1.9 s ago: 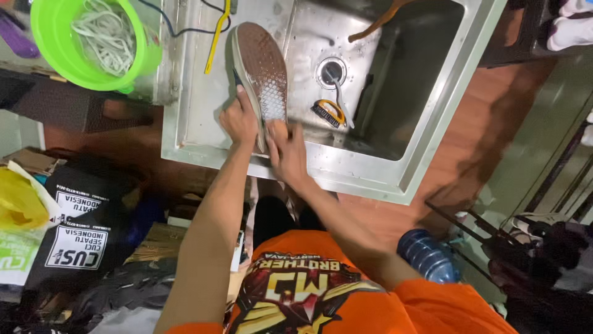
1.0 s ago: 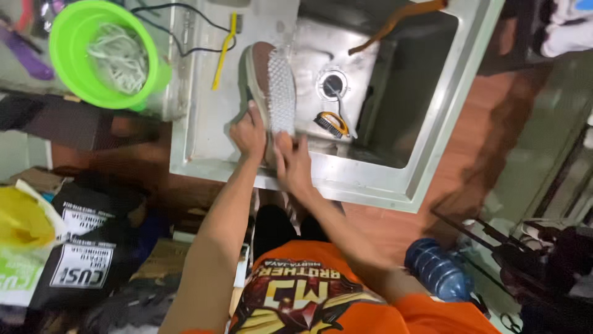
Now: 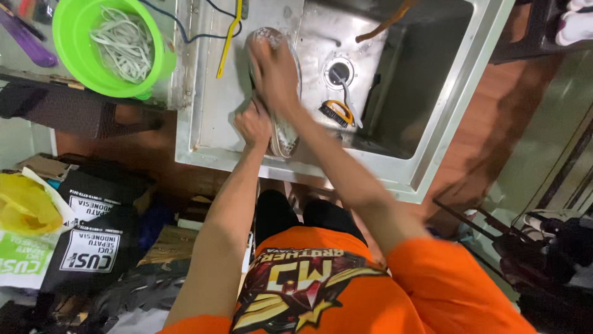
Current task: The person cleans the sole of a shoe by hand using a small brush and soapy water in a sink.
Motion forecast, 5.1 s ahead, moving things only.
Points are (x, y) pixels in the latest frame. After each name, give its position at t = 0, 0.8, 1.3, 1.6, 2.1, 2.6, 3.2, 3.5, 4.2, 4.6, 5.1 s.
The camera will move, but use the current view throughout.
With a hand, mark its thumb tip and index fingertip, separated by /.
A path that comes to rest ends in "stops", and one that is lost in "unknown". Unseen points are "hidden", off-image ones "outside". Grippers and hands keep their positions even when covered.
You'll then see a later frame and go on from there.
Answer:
navy sneaker with brown waffle sole: (278, 91) (273, 92) (275, 85) (264, 68) (268, 69) (265, 72) (266, 74) (266, 73) (264, 74) (272, 86) (271, 87)
wooden scrub brush: (263, 52) (288, 87) (288, 116) (292, 126) (290, 130) (296, 94) (293, 20) (295, 77) (278, 65) (257, 23) (245, 11)
left hand: (255, 96)/(260, 115) (255, 95)/(260, 112) (254, 91)/(255, 103) (244, 75)/(254, 92) (245, 75)/(255, 92) (249, 77)/(256, 92) (251, 81)/(258, 96) (252, 80)/(258, 97) (250, 81)/(257, 97) (252, 81)/(256, 95) (253, 85)/(257, 103)
right hand: (254, 40)/(255, 52) (278, 87)/(281, 77) (282, 116)/(280, 100) (285, 129)/(284, 114) (282, 130)/(285, 119) (289, 91)/(292, 83) (282, 15)/(278, 9) (287, 75)/(289, 60) (267, 67)/(275, 59) (245, 22)/(245, 7) (232, 11)/(234, 4)

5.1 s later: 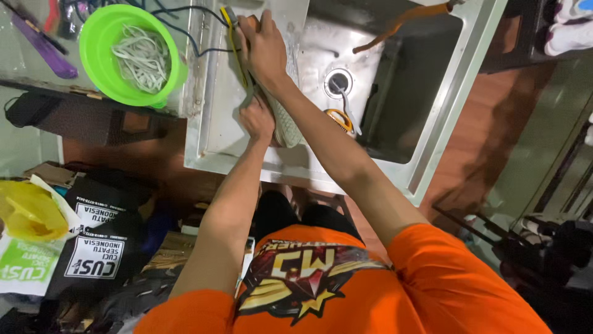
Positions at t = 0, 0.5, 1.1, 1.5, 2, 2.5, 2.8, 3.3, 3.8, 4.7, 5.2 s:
navy sneaker with brown waffle sole: (274, 96) (273, 95) (273, 85) (272, 82) (268, 97) (270, 103) (270, 98) stops
wooden scrub brush: (252, 27) (249, 33) (302, 94) (293, 27) (273, 35) (251, 48) (267, 32) (292, 60) (278, 82) (295, 76) (295, 31)
left hand: (257, 94)/(261, 111) (249, 108)/(256, 108) (256, 90)/(263, 106) (255, 93)/(249, 85) (255, 105)/(261, 126) (255, 107)/(262, 129) (257, 109)/(261, 122) (254, 104)/(260, 118) (252, 103)/(258, 118) (250, 102)/(257, 121) (250, 102)/(256, 116)
right hand: (239, 27)/(242, 21) (234, 34)/(239, 28) (293, 92)/(294, 82) (285, 24)/(283, 7) (262, 31)/(264, 33) (240, 47)/(245, 46) (252, 26)/(258, 22) (283, 55)/(283, 47) (266, 85)/(266, 71) (287, 70)/(289, 55) (286, 26)/(289, 13)

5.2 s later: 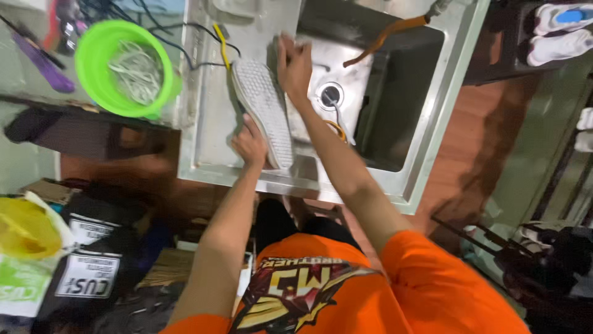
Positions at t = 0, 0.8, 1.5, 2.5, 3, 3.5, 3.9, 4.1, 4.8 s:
navy sneaker with brown waffle sole: (262, 113) (266, 114) (306, 115) (313, 105) (304, 112) (306, 110) (321, 81) (323, 74) (318, 69)
wooden scrub brush: (289, 50) (258, 36) stops
orange faucet hose: (384, 37) (384, 37) (372, 65) (403, 75) (409, 74) (421, 75) (416, 82) (420, 83) (427, 83)
left hand: (247, 117)/(253, 131) (250, 116)/(258, 132) (310, 107)/(300, 126) (325, 101)/(303, 107) (307, 107)/(289, 116) (312, 106)/(292, 111) (331, 87)/(313, 94) (332, 81)/(316, 88) (317, 77)/(308, 84)
right hand: (280, 45)/(283, 33) outside (352, 100)/(351, 101) (352, 109)/(345, 105) (349, 100)/(345, 94) (356, 99)/(347, 87) (344, 126)/(334, 113) stops

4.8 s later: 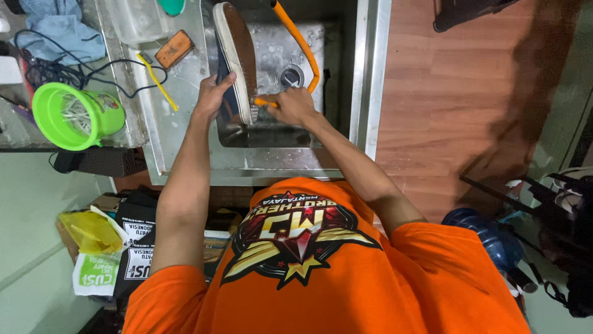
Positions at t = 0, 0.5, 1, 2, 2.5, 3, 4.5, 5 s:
navy sneaker with brown waffle sole: (235, 63) (229, 59) (225, 69) (201, 126) (208, 123) (203, 124) (193, 123) (196, 124)
wooden scrub brush: (173, 49) (173, 49) (173, 49) (173, 49) (174, 51) (276, 91) (294, 50) (292, 53)
orange faucet hose: (309, 56) (307, 59) (307, 57) (299, 31) (271, 15) stops
left hand: (234, 71)/(232, 80) (230, 67)/(230, 65) (216, 71)/(220, 72) (187, 124)/(194, 126) (188, 120)/(202, 129) (181, 121)/(197, 136) (173, 127)/(178, 137) (175, 130)/(180, 138)
right hand: (269, 109)/(261, 102) (266, 111)/(261, 100) (266, 107)/(259, 95) (293, 86)/(296, 82) (188, 60)/(177, 44) (278, 87)/(269, 81) (295, 48)/(288, 51) (294, 56)/(290, 58)

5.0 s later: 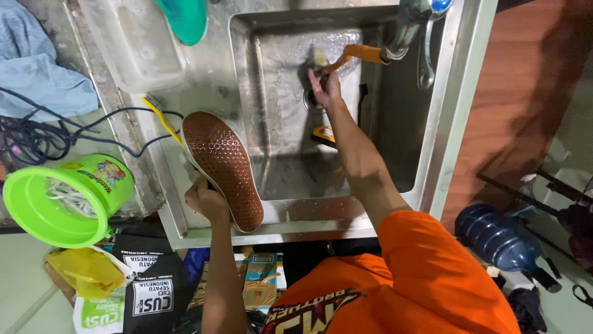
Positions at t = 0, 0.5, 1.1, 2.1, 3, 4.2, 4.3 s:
wooden scrub brush: (320, 63) (314, 71) (323, 88) (322, 56) (337, 136) (272, 127) (224, 106)
left hand: (199, 180)/(208, 192) (198, 178)/(211, 190) (198, 176)/(209, 188) (199, 175)/(211, 190) (192, 163)/(217, 177) (200, 161)/(222, 160) (197, 160)/(222, 163)
right hand: (322, 66)/(316, 68) (327, 70)/(319, 71) (331, 85)/(322, 88) (332, 57)/(325, 59) (322, 152)/(342, 127) (254, 130)/(269, 143) (212, 114)/(201, 76)

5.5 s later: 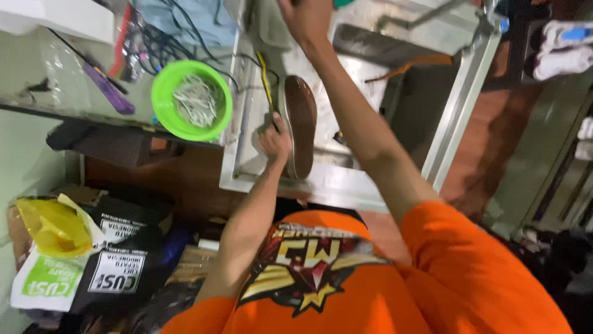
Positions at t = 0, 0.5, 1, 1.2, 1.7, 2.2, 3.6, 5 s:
navy sneaker with brown waffle sole: (297, 126) (296, 120) (288, 117) (296, 116) (293, 122) (293, 124) (295, 123) (298, 119)
wooden scrub brush: hidden (325, 48) (298, 107) (309, 148) (300, 143) (296, 118) hidden (314, 146)

